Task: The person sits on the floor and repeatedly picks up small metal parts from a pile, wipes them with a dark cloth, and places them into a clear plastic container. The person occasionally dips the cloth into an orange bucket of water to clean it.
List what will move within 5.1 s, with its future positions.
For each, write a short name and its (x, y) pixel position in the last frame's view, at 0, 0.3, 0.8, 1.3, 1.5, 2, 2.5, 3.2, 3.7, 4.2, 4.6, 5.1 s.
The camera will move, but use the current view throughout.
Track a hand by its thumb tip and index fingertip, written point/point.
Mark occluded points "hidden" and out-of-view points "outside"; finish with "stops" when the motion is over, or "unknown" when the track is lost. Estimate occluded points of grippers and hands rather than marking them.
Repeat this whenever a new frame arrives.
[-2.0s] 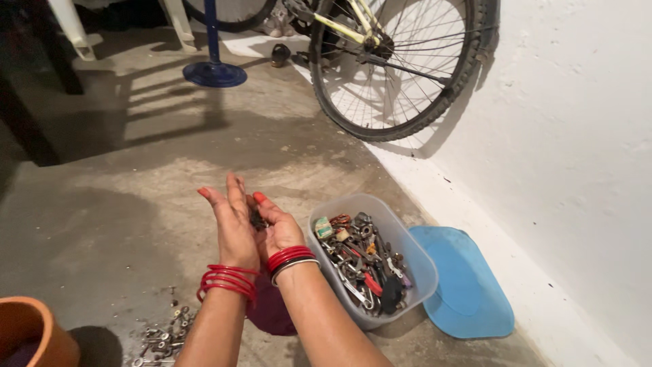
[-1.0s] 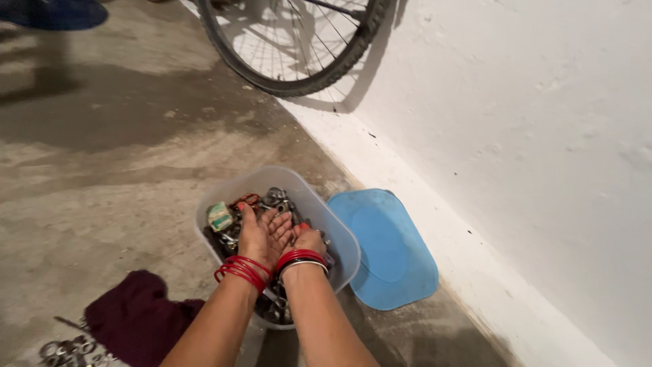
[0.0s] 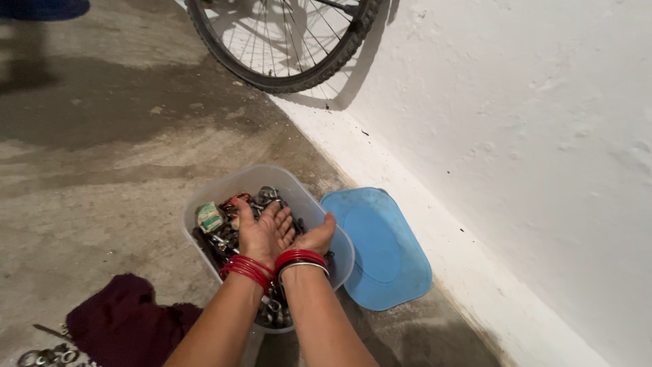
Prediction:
left hand: (232, 199)/(277, 202) (141, 192)/(222, 172) outside outside outside outside outside outside outside outside outside outside
right hand: (332, 213)/(317, 212) (325, 195)/(285, 182) (190, 173)/(99, 142) outside outside outside outside outside outside outside outside outside

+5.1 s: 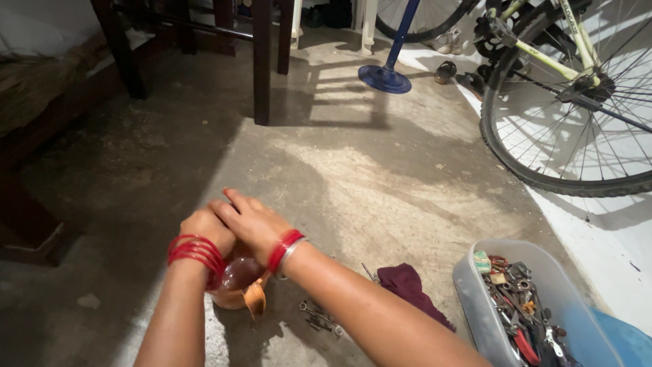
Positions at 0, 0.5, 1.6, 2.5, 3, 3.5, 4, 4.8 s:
wadded dark purple cloth: hidden hidden (239, 230) (276, 188) (359, 203) (373, 258) (379, 249) (342, 246)
left hand: (234, 228)/(225, 219) (241, 247)/(238, 240) (235, 233)/(231, 219) (251, 192)/(243, 177) (325, 192)/(328, 175) (325, 238)/(321, 230) (316, 271)/(311, 263) (321, 282)/(327, 270)
right hand: (242, 243)/(214, 205) (241, 223)/(244, 219) (252, 247)/(248, 239) (274, 204)/(283, 174) (351, 195)/(355, 180) (362, 241)/(355, 248) (370, 242)/(368, 240) (336, 235)/(337, 231)

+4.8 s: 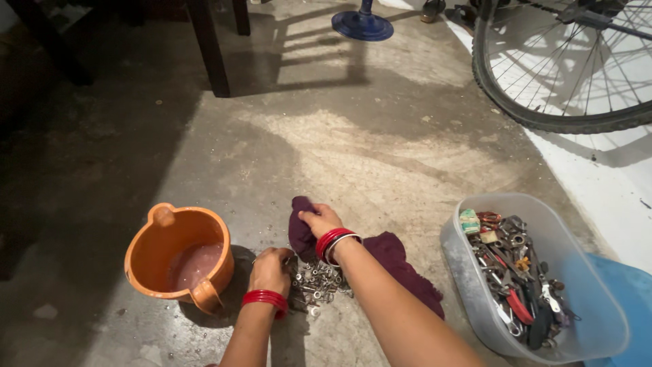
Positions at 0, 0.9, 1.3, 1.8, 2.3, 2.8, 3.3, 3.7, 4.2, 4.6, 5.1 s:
handful of screws and nuts: hidden hidden (311, 264) (307, 261) (305, 253) (303, 255) (299, 260) (293, 258) (294, 262) (283, 262) (280, 256)
left hand: (286, 267)/(292, 254) (294, 273)/(278, 265) (309, 277)/(302, 259) (298, 266)/(303, 255) (296, 245)/(302, 244) (296, 239)/(300, 243) (291, 242)/(298, 241) (281, 241)/(298, 239) (280, 248)/(297, 245) (282, 243)/(287, 247) (272, 234)/(282, 230)
right hand: (300, 213)/(304, 207) (330, 254)/(321, 242) (320, 268)/(308, 249) (313, 257)/(306, 252) (314, 252)/(306, 242) (314, 256)/(304, 240) (320, 257)/(313, 243) (304, 268)/(305, 257) (317, 259)/(317, 251) (323, 239)/(324, 235) (299, 238)/(296, 223)

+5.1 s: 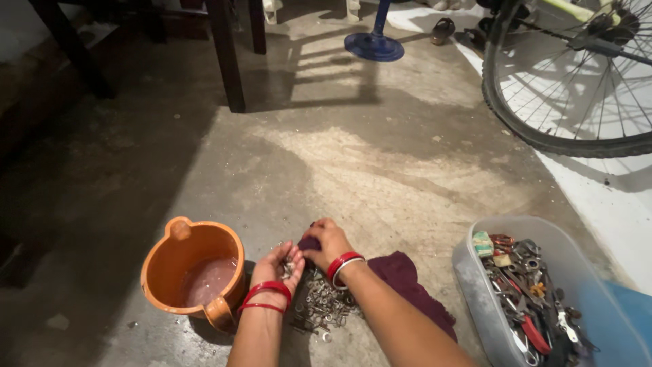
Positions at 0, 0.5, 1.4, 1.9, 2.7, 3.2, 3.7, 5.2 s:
wadded dark purple cloth: (309, 243) (361, 188) (300, 242) (331, 221) (318, 237) (368, 200) (322, 238) (290, 252)
handful of screws and nuts: (286, 268) (285, 250) (303, 246) (313, 244) (317, 237) (319, 233) hidden (319, 227)
left hand: (279, 247)/(290, 243) (270, 226)/(288, 203) (274, 213)/(296, 192) (291, 214)/(313, 190) (290, 207)/(307, 190) (310, 216)/(324, 199) (300, 222)/(311, 213) (305, 205)/(324, 203)
right hand: (306, 251)/(304, 236) (378, 159)/(356, 163) (286, 259)/(294, 235) (314, 214)/(327, 200) (307, 232)/(315, 223) (370, 174)/(362, 178) (312, 245)/(317, 226) (324, 211)/(315, 206)

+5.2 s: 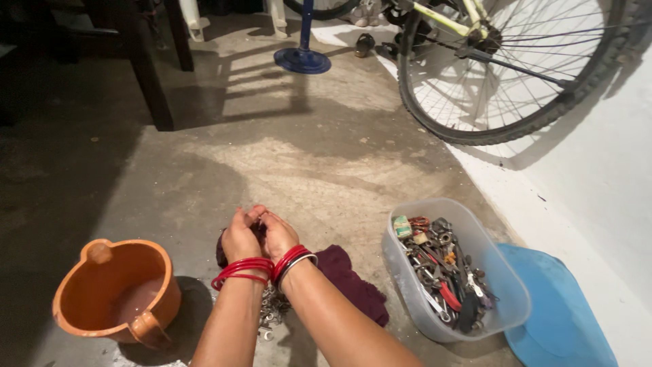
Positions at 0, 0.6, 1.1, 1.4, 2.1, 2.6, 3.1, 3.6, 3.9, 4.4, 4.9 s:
handful of screws and nuts: (259, 229) (295, 209) (346, 188) (392, 190) (450, 247) (484, 280) hidden hidden hidden hidden hidden
left hand: (240, 209)/(260, 205) (261, 184)/(274, 171) (294, 166)/(320, 154) (367, 166)/(375, 156) (490, 254)/(508, 240) (478, 265)/(481, 277) (485, 263)/(508, 288) (443, 205)/(476, 210) (395, 193)/(441, 179) (278, 185)/(330, 150) (161, 184)/(206, 161)
right hand: (264, 214)/(255, 210) (298, 191)/(287, 187) (356, 173)/(349, 168) (404, 176)/(398, 170) (471, 240)/(470, 231) (487, 287)/(483, 288) (474, 301)/(477, 295) (573, 238)/(513, 216) (558, 237)/(502, 192) (455, 189)/(402, 148) (320, 173)/(264, 149)

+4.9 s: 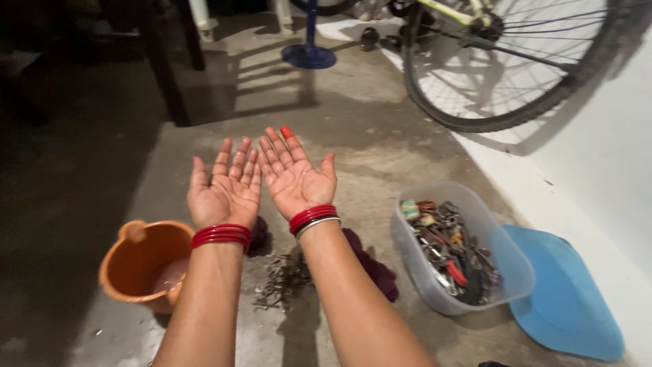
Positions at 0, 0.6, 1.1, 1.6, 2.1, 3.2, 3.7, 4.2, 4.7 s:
left hand: (193, 157)/(230, 138) (230, 229)/(244, 222) (255, 251)/(257, 243) (267, 248)/(271, 240) (271, 247)/(269, 241) (259, 249)/(258, 245) (265, 244)/(269, 245) (249, 244)/(251, 240) (247, 233)/(263, 239)
right hand: (333, 148)/(282, 127) (286, 200)/(280, 197) (303, 230)/(295, 226) (291, 237)/(285, 234) (302, 233)/(295, 230) (307, 270)/(301, 259) (295, 248)/(296, 244) (326, 259)/(322, 258) (320, 254)/(324, 248)

